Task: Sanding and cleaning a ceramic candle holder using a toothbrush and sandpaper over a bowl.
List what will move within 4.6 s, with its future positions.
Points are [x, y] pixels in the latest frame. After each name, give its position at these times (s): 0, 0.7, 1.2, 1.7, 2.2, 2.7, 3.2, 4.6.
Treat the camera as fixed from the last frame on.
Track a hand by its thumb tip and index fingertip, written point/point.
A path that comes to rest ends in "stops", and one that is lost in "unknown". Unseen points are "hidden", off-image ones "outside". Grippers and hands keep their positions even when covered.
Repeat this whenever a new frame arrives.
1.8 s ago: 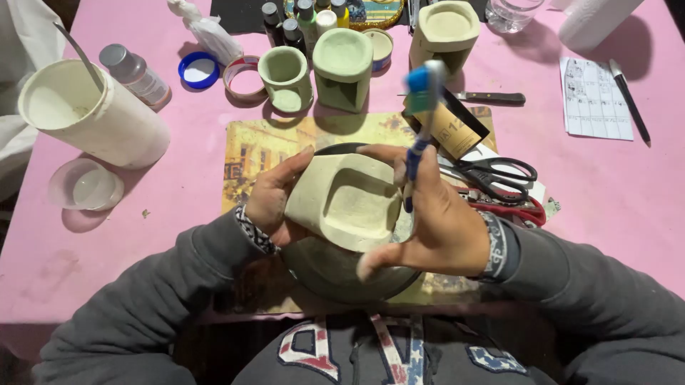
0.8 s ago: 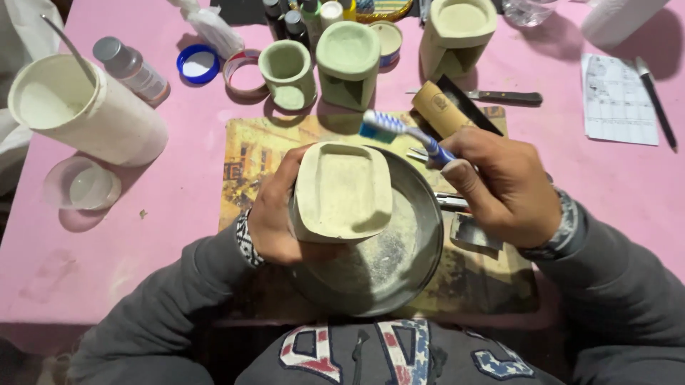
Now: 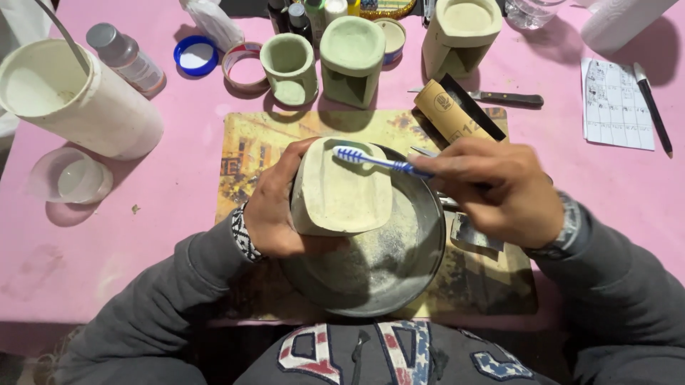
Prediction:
pale square ceramic candle holder: [341, 187] [337, 190] [332, 184] [332, 181] [323, 166] [328, 173] [324, 174] [324, 215]
blue and white toothbrush: [402, 167] [381, 190] [408, 184] [419, 152] [404, 169] [412, 170] [414, 179] [416, 179]
left hand: [343, 241]/[330, 141] [336, 228]/[325, 139] [334, 225]/[325, 137] [329, 220]/[326, 134] [323, 198]/[305, 122] [330, 211]/[318, 129] [322, 220]/[317, 130] [304, 268]/[338, 174]
right hand: [456, 188]/[415, 162] [424, 209]/[389, 184] [456, 193]/[423, 182] [474, 172]/[433, 145] [449, 182]/[421, 169] [461, 179]/[428, 167] [466, 182]/[430, 177] [470, 174]/[426, 170]

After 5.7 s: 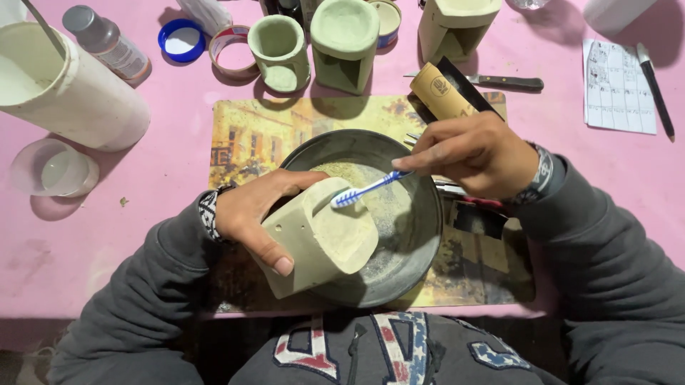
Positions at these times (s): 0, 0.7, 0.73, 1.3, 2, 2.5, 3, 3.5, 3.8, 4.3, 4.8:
pale square ceramic candle holder: [316, 235] [312, 231] [312, 230] [311, 213] [308, 201] [305, 215] [305, 202] [305, 195] [305, 196] [308, 183] [312, 170]
blue and white toothbrush: [393, 176] [395, 173] [398, 167] [397, 162] [401, 180] [398, 184] [392, 151] [406, 165] [398, 163] [396, 152] [397, 134]
left hand: [284, 272]/[345, 194] [285, 265]/[340, 195] [285, 264]/[339, 195] [287, 253]/[330, 171] [293, 250]/[320, 159] [287, 259]/[324, 174] [291, 252]/[317, 154] [295, 247]/[314, 147] [294, 247]/[315, 147] [291, 235]/[308, 134] [302, 210]/[296, 119]
right hand: [436, 171]/[401, 166] [439, 165]/[405, 162] [440, 166]/[406, 162] [450, 161]/[405, 150] [438, 177]/[412, 172] [437, 179]/[401, 173] [437, 156]/[404, 145] [455, 166]/[412, 155] [446, 161]/[405, 155] [444, 159]/[408, 144] [440, 150]/[409, 128]

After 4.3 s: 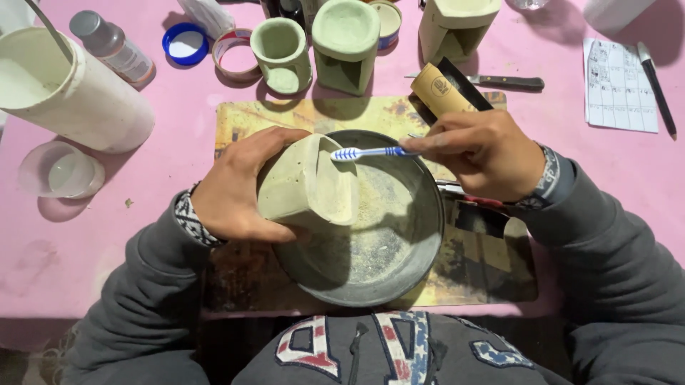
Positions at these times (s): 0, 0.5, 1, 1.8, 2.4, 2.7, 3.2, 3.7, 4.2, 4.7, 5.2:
pale square ceramic candle holder: [307, 183] [311, 170] [302, 144] [288, 136] [292, 140] [295, 139] [311, 151] [321, 164] [313, 155] [306, 152] [301, 144]
blue and white toothbrush: [395, 151] [395, 133] [401, 154] [382, 167] [399, 140] [395, 157] [401, 165] [395, 174] [406, 155] [406, 142] [393, 167]
left hand: [292, 235]/[306, 135] [302, 209]/[294, 119] [318, 175]/[276, 106] [307, 156]/[264, 122] [312, 160]/[272, 119] [314, 158]/[273, 113] [325, 183]/[285, 115] [328, 203]/[301, 124] [323, 191]/[291, 116] [322, 180]/[285, 124] [296, 161]/[294, 143]
right hand: [443, 157]/[406, 143] [438, 148]/[408, 127] [437, 162]/[413, 146] [425, 175]/[392, 162] [436, 142]/[412, 128] [435, 160]/[410, 146] [452, 163]/[413, 159] [445, 167]/[402, 163] [447, 151]/[416, 144] [457, 138]/[421, 131] [425, 163]/[401, 155]

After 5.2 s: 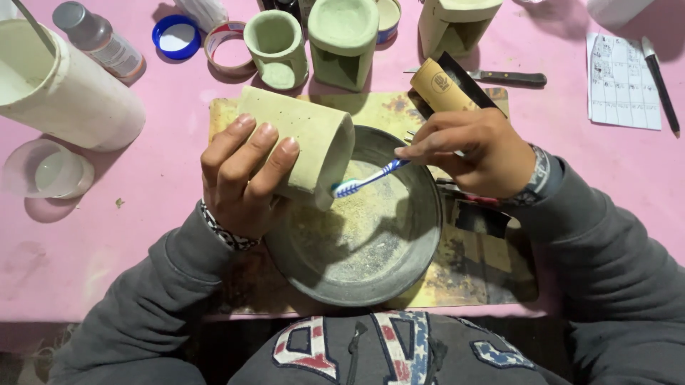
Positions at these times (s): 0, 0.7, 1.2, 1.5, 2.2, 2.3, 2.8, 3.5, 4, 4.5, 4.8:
pale square ceramic candle holder: [299, 143] [307, 147] [313, 157] [321, 173] [323, 180] [327, 188] [328, 200] [326, 196] [317, 185] [311, 164] [312, 163]
blue and white toothbrush: [392, 167] [406, 148] [408, 156] [418, 123] [395, 175] [395, 155] [379, 185] [398, 141] [423, 134] [414, 159] [389, 191]
left hand: [293, 160]/[291, 143] [300, 164]/[310, 149] [323, 198]/[284, 117] [321, 216]/[301, 125] [304, 236]/[315, 138] [305, 246]/[320, 147] [311, 255]/[328, 159] [300, 235]/[323, 148] [304, 223]/[305, 135] [308, 207]/[296, 122] [308, 200]/[293, 115]
right hand: [424, 163]/[400, 154] [448, 130]/[422, 134] [454, 149]/[421, 147] [453, 134]/[423, 117] [452, 171]/[416, 166] [446, 160]/[411, 151] [421, 177]/[395, 167] [448, 145]/[413, 132] [463, 134]/[435, 123] [452, 150]/[427, 141] [425, 181]/[402, 174]

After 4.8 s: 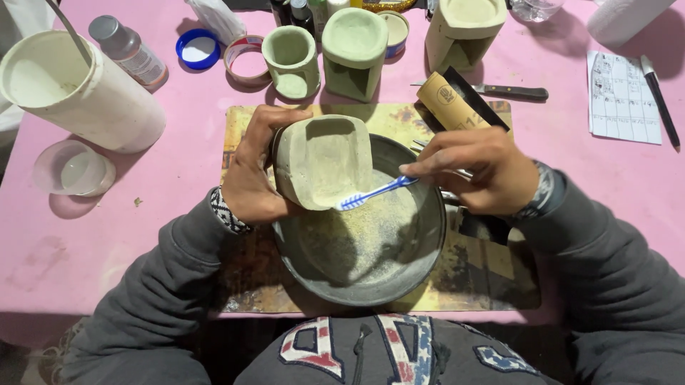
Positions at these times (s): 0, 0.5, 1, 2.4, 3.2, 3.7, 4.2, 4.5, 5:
pale square ceramic candle holder: [323, 161] [323, 160] [343, 176] [331, 187] [331, 226] [334, 227] [335, 231] [340, 244] [335, 256]
blue and white toothbrush: [399, 182] [489, 191] [445, 231] [474, 230] stops
small piece of sandpaper: [485, 228] [485, 228] [485, 228] [477, 206] [512, 219] [412, 161] [375, 190] [396, 205] [366, 198]
left hand: [318, 198]/[306, 116] [323, 200]/[305, 115] [332, 206]/[329, 133] [286, 189]/[322, 184] [287, 255]/[335, 194] [303, 253]/[347, 188] [315, 265]/[364, 193] [322, 287]/[371, 214] [314, 284]/[370, 226]
right hand: [431, 181]/[409, 174] [535, 207]/[514, 193] [467, 242]/[460, 224] [481, 224]/[498, 179] [515, 234]/[526, 229] [422, 181]/[404, 159] [424, 197]/[379, 178] [420, 221]/[379, 210] [396, 216]/[374, 200]

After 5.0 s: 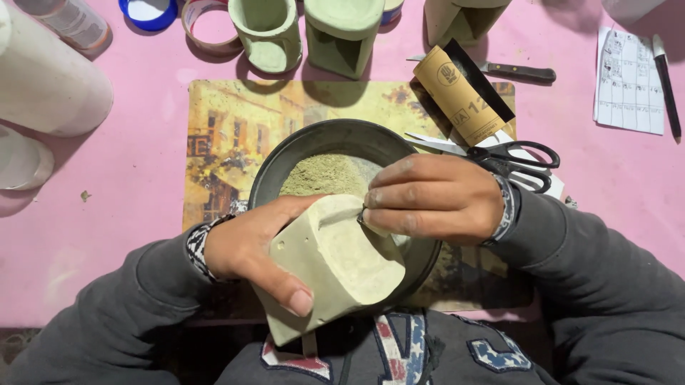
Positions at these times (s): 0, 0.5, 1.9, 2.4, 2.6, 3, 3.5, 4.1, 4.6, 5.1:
pale square ceramic candle holder: [326, 267] [324, 268] [326, 256] [321, 250] [321, 253] [318, 252] [318, 254] [319, 249] [318, 251] [319, 254]
small piece of sandpaper: [372, 224] [374, 227] hidden [364, 198] [365, 207] [361, 212] [361, 213] [367, 203] [365, 209] [365, 216]
left hand: [304, 306]/[363, 229] [300, 308]/[362, 231] [304, 304]/[356, 222] [310, 284]/[355, 202] [309, 285]/[355, 205] [310, 278]/[353, 208] [307, 277]/[352, 217] [307, 266]/[348, 222] [301, 267]/[348, 220] [289, 265]/[350, 214]
right hand: [394, 223]/[370, 206] [389, 234]/[372, 221] [402, 187]/[375, 190] [389, 211]/[365, 186] [389, 220]/[364, 191] [379, 207]/[365, 186] [385, 217]/[362, 193] [389, 207]/[367, 184] [383, 202]/[369, 181] [385, 211]/[369, 190]

